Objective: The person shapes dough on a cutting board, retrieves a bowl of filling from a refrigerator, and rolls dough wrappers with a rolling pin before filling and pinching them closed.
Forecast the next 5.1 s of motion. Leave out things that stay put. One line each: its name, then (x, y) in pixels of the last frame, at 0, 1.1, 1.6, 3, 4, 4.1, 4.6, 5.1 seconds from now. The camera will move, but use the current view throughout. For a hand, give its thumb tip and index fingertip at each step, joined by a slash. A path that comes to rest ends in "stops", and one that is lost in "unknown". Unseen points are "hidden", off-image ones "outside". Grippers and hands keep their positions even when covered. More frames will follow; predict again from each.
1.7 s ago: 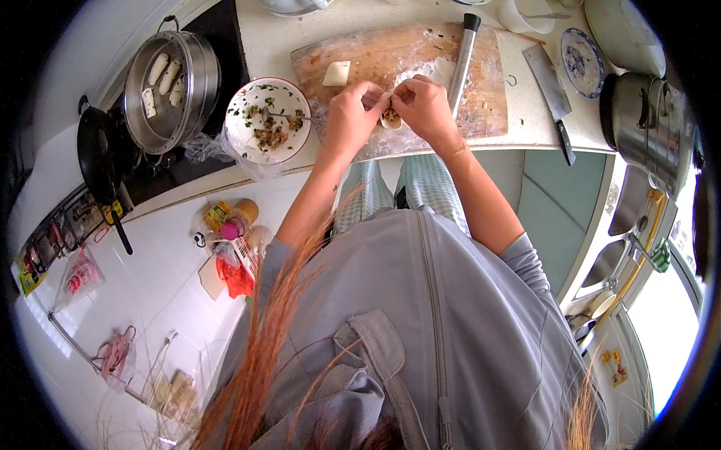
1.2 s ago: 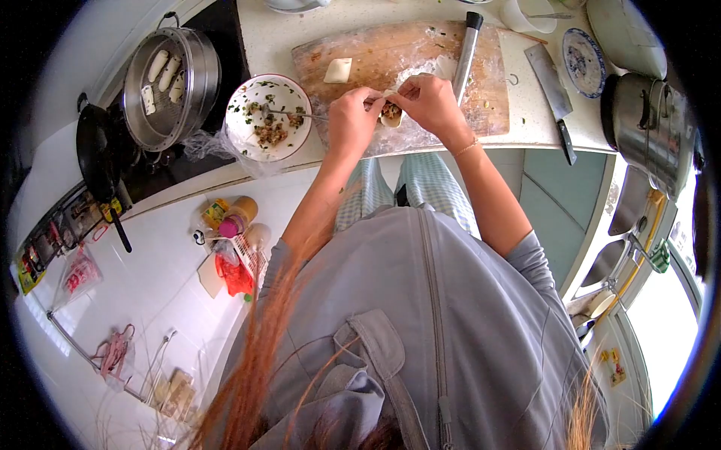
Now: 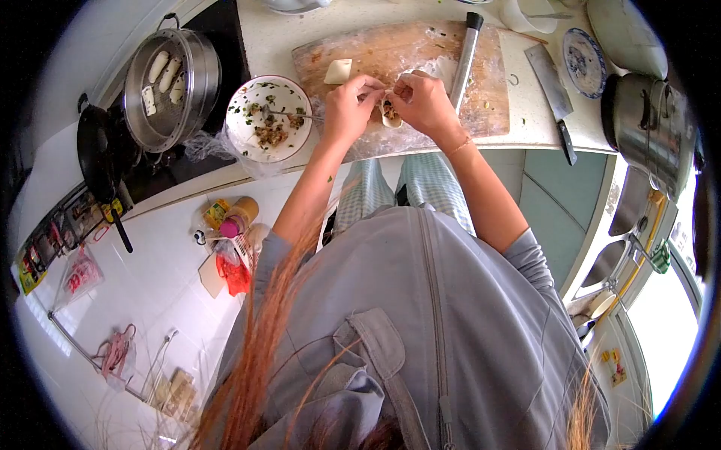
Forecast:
left hand: (382, 92)/(378, 86) (385, 101)/(381, 95) (379, 95)/(371, 92) (370, 103)/(374, 91) (373, 105)/(372, 99) (373, 103)/(371, 98) (381, 95)/(378, 91) (375, 94)/(368, 88)

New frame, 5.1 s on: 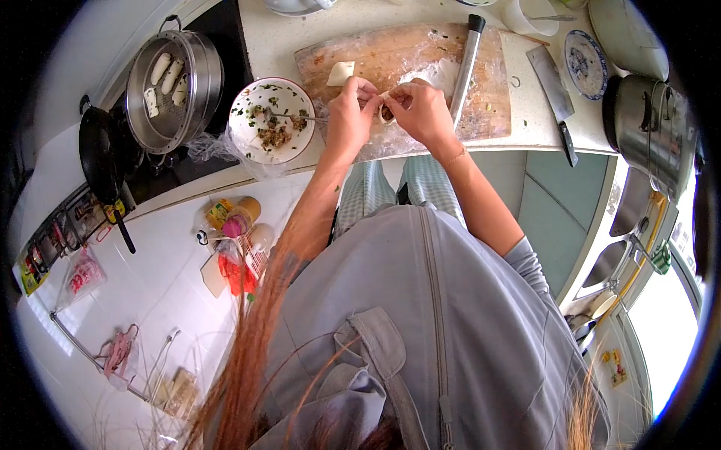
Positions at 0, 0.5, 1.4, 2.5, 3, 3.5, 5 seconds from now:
left hand: (377, 97)/(371, 91) (377, 112)/(369, 106) (377, 111)/(373, 103) (376, 99)/(368, 93) (373, 116)/(366, 116) (372, 115)/(369, 108) (369, 117)/(364, 113)
right hand: (390, 99)/(396, 96) (392, 97)/(394, 99) (389, 101)/(397, 100) (386, 104)/(393, 103) (386, 102)/(388, 108) (387, 103)/(391, 104) (383, 110)/(391, 111)

